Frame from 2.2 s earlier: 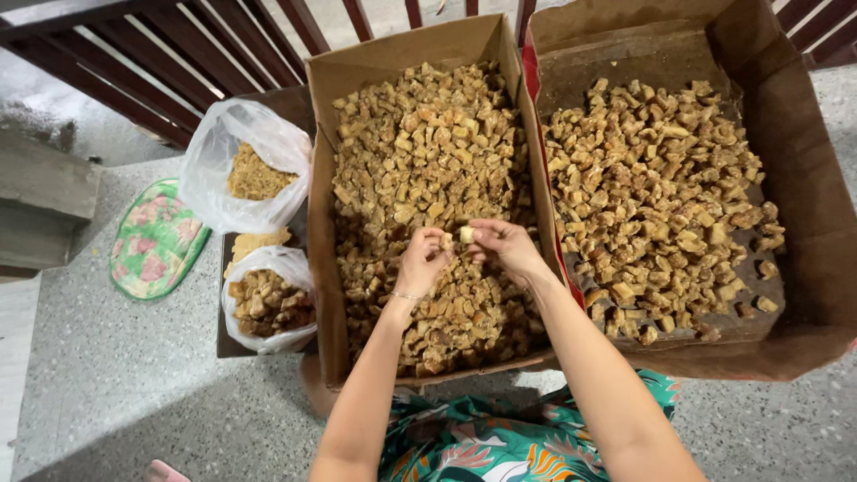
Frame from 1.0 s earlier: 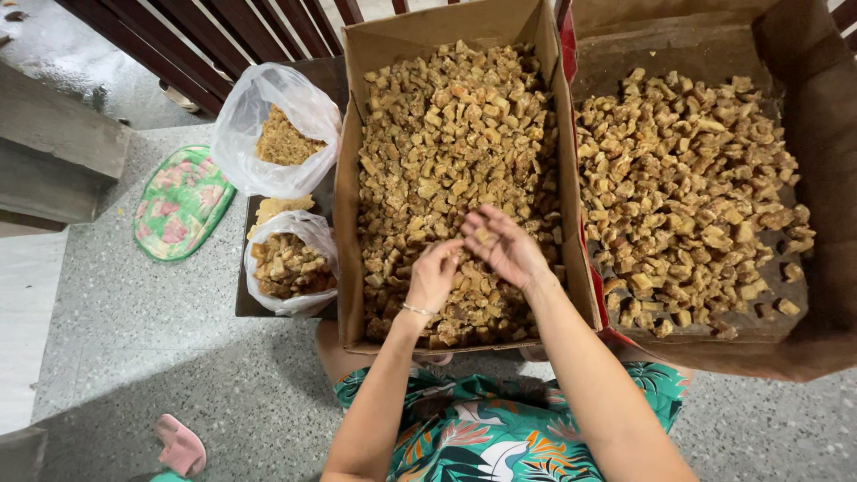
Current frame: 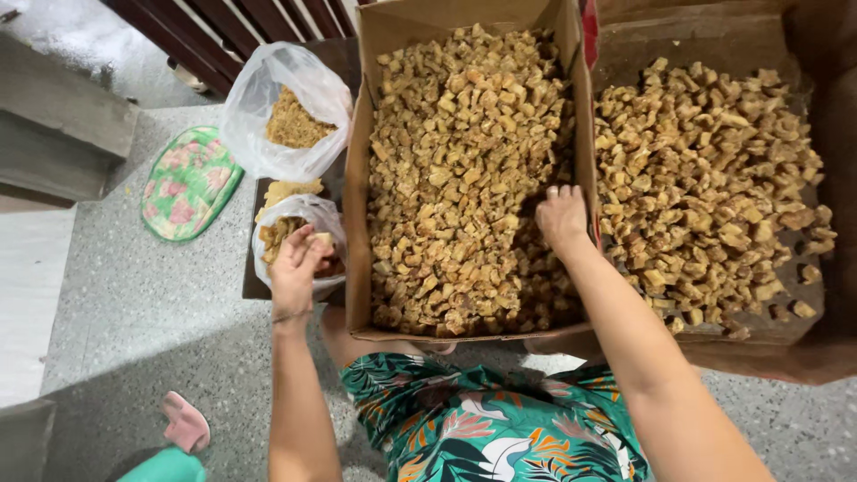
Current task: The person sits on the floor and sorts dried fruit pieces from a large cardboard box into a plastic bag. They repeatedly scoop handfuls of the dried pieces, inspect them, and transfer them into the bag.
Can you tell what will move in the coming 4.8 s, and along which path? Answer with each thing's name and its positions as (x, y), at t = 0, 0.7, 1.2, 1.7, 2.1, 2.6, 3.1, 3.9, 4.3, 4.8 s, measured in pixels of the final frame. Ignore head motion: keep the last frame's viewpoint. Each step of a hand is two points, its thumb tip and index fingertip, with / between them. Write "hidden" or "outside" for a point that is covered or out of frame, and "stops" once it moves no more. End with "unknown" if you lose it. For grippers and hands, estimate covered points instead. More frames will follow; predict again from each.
pale dried fruit piece: hidden hidden (482, 227) (475, 229) (486, 225) (477, 230) (480, 224) (505, 209) hidden hidden
handful of dried fruit pieces: hidden hidden hidden hidden (493, 242) (481, 245) (489, 237) (512, 222) (507, 231) (514, 229)
left hand: (318, 240)/(313, 225) (279, 235)/(270, 230) (459, 241)/(460, 221) (467, 236)/(467, 232) (486, 310)/(483, 267) (465, 259)/(465, 237) (462, 223)/(476, 205) (464, 248)/(464, 223) (481, 227)/(506, 210) (491, 230)/(527, 191)
right hand: (548, 220)/(551, 212) (552, 210)/(556, 210) (494, 217)/(482, 222) (490, 222)/(479, 226) (501, 220)/(490, 215) (497, 212)/(474, 219) (517, 204)/(476, 211) (546, 198)/(503, 195) (539, 201)/(497, 200) (531, 199)/(499, 200)

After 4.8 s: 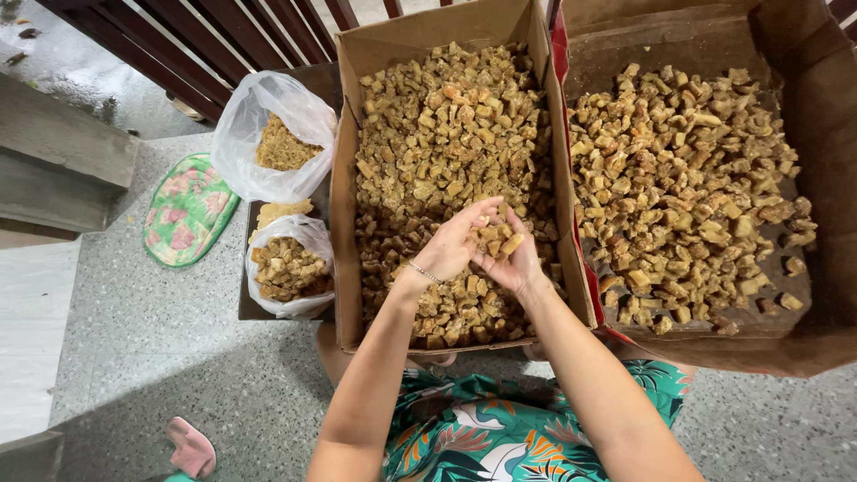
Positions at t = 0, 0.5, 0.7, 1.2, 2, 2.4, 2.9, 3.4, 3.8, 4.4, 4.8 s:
pale dried fruit piece: hidden hidden hidden (439, 232) (273, 268) hidden hidden hidden hidden hidden hidden
handful of dried fruit pieces: (497, 237) (484, 241) (486, 247) (514, 229) hidden hidden hidden hidden hidden hidden hidden
handful of dried fruit pieces: hidden hidden hidden hidden hidden hidden (464, 241) (466, 247) (484, 237) stops
pale dried fruit piece: hidden hidden hidden hidden hidden hidden hidden hidden (398, 266) (404, 274) (271, 262)
left hand: (471, 241)/(502, 200) (455, 217)/(459, 194) (470, 229)/(465, 223) (436, 232)/(443, 230) (270, 269)/(266, 261) (404, 265)/(402, 258) (406, 250)/(412, 256) (448, 242)/(455, 233) (398, 288)/(403, 259) (401, 282)/(402, 269) (290, 257)/(282, 247)
right hand: (511, 207)/(480, 210) (506, 206)/(467, 206) (500, 210)/(464, 216) (530, 197)/(510, 208) (587, 193)/(593, 185) (401, 326)/(389, 302) (471, 223)/(453, 232) (480, 217)/(447, 227) (503, 208)/(476, 209) (497, 212)/(478, 212) (495, 212)/(477, 214)

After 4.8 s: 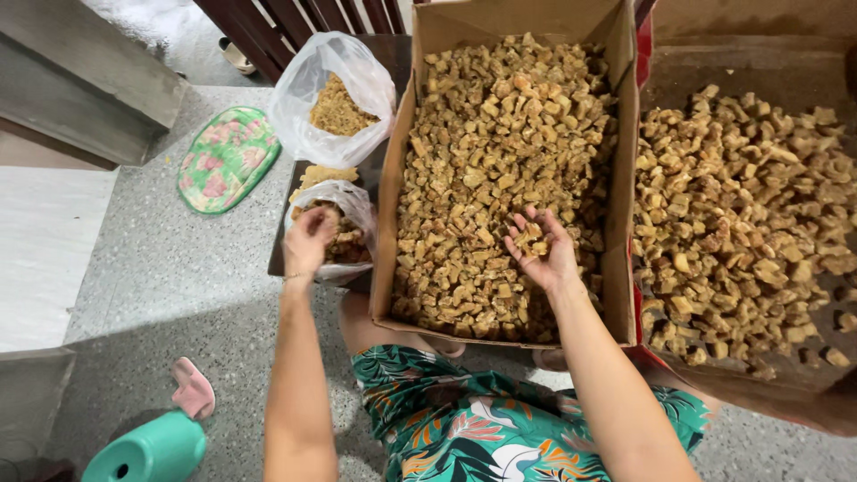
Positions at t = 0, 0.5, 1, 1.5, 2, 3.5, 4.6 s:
handful of dried fruit pieces: (532, 240) (535, 241) (528, 247) (549, 237) (548, 233) (602, 220) hidden
left hand: (339, 219)/(331, 208) (416, 242)/(425, 227) (459, 252)/(471, 235) (496, 263)/(505, 254) (523, 310)/(523, 269) (493, 335)/(475, 275) (485, 288)/(479, 275)
right hand: (550, 211)/(531, 210) (549, 210)/(533, 211) (547, 212)/(524, 214) (565, 212)/(552, 213) (571, 212)/(556, 207) (634, 196)/(609, 194) (548, 219)/(539, 216)

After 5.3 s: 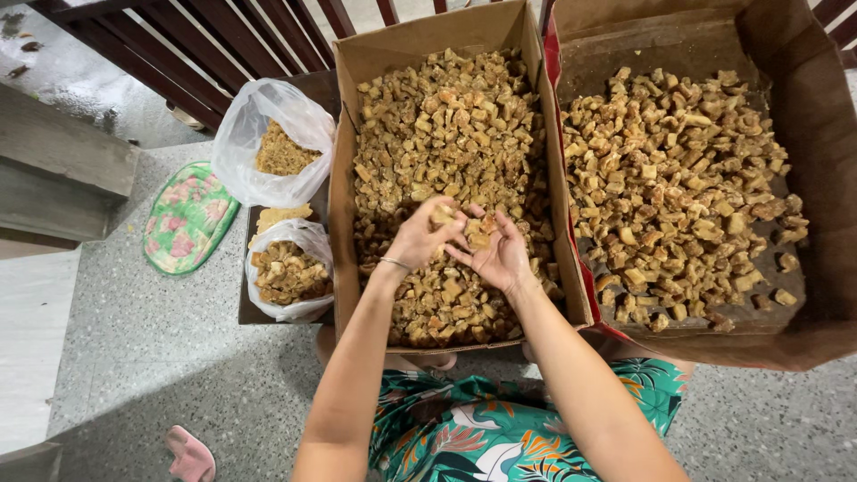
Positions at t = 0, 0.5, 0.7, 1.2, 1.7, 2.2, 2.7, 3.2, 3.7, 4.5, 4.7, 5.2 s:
handful of dried fruit pieces: (479, 232) (483, 235) (481, 236) (494, 229) (498, 229) (473, 257) (479, 239) (483, 235) (480, 240) (494, 239) (486, 234) (600, 203)
left hand: (460, 227)/(455, 206) (449, 222)/(463, 204) (457, 231)/(483, 201) (453, 261)/(457, 259) (443, 258)/(452, 247) (449, 238)/(453, 230) (453, 230)/(458, 219) (432, 232)/(434, 220) (460, 233)/(460, 229) (486, 237)/(489, 217) (446, 232)/(451, 215) (407, 252)/(402, 238)
right hand: (499, 212)/(471, 208) (512, 208)/(469, 208) (510, 207)/(469, 211) (519, 207)/(495, 199) (516, 209)/(504, 207) (465, 229)/(456, 233) (499, 213)/(479, 212) (497, 213)/(481, 212) (494, 216)/(472, 214) (500, 212)/(482, 211) (501, 211)/(486, 208) (624, 174)/(612, 178)

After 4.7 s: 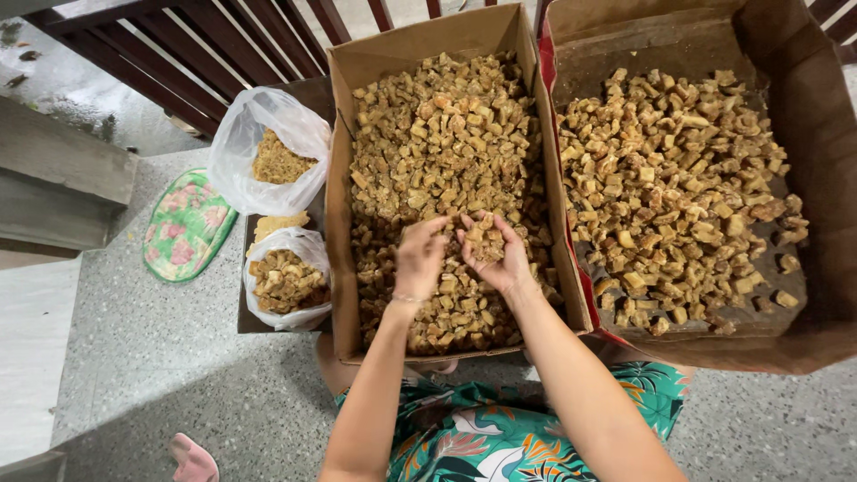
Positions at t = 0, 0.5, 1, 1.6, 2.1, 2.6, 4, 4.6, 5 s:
handful of dried fruit pieces: (483, 240) (596, 208) hidden hidden hidden hidden hidden hidden hidden
left hand: (443, 239)/(447, 222) (405, 259)/(400, 245) (458, 240)/(433, 208) (437, 277)/(424, 259) (438, 253)/(442, 263) (431, 240)/(443, 236) (437, 235)/(441, 229) (434, 235)/(436, 223) (435, 217)/(447, 210)
right hand: (497, 217)/(482, 214) (619, 179)/(608, 183) (619, 181)/(619, 181) (531, 218)/(525, 219) (486, 221)/(469, 224) (495, 217)/(457, 220) (494, 222)/(454, 218) (498, 218)/(459, 221) (486, 220)/(449, 227)

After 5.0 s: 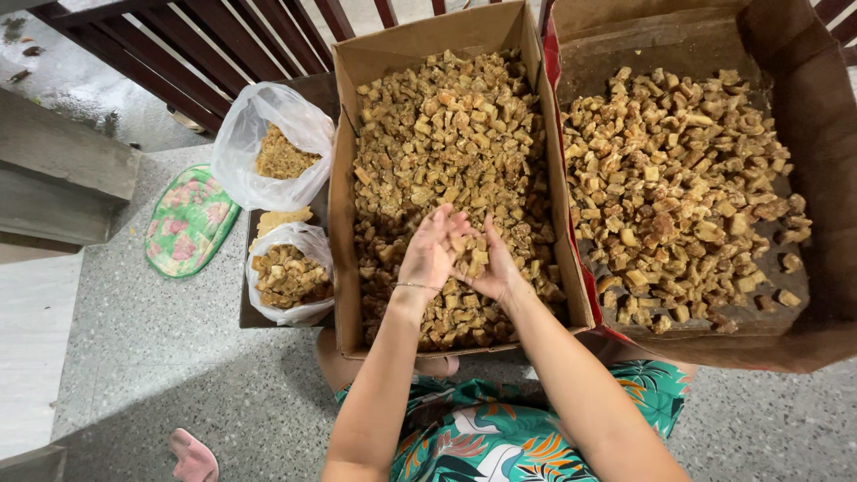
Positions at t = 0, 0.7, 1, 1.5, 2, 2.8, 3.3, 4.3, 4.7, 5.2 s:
handful of dried fruit pieces: hidden hidden hidden hidden (470, 243) (477, 252) (487, 244) stops
left hand: (440, 211)/(452, 204) (467, 281)/(453, 244) (476, 295)/(460, 260) (448, 280)/(448, 265) (451, 213)/(455, 213) (474, 229)/(482, 211) (443, 249)/(443, 232) (444, 262)/(453, 239) (450, 241)/(468, 200) (445, 211)/(460, 213)
right hand: (490, 214)/(453, 222) (621, 169)/(616, 171) (638, 178)/(666, 160) (485, 218)/(473, 217) (502, 210)/(463, 208) (503, 210)/(457, 219) (506, 211)/(476, 202) (517, 208)/(473, 199) (512, 207)/(469, 206) (502, 213)/(463, 215)

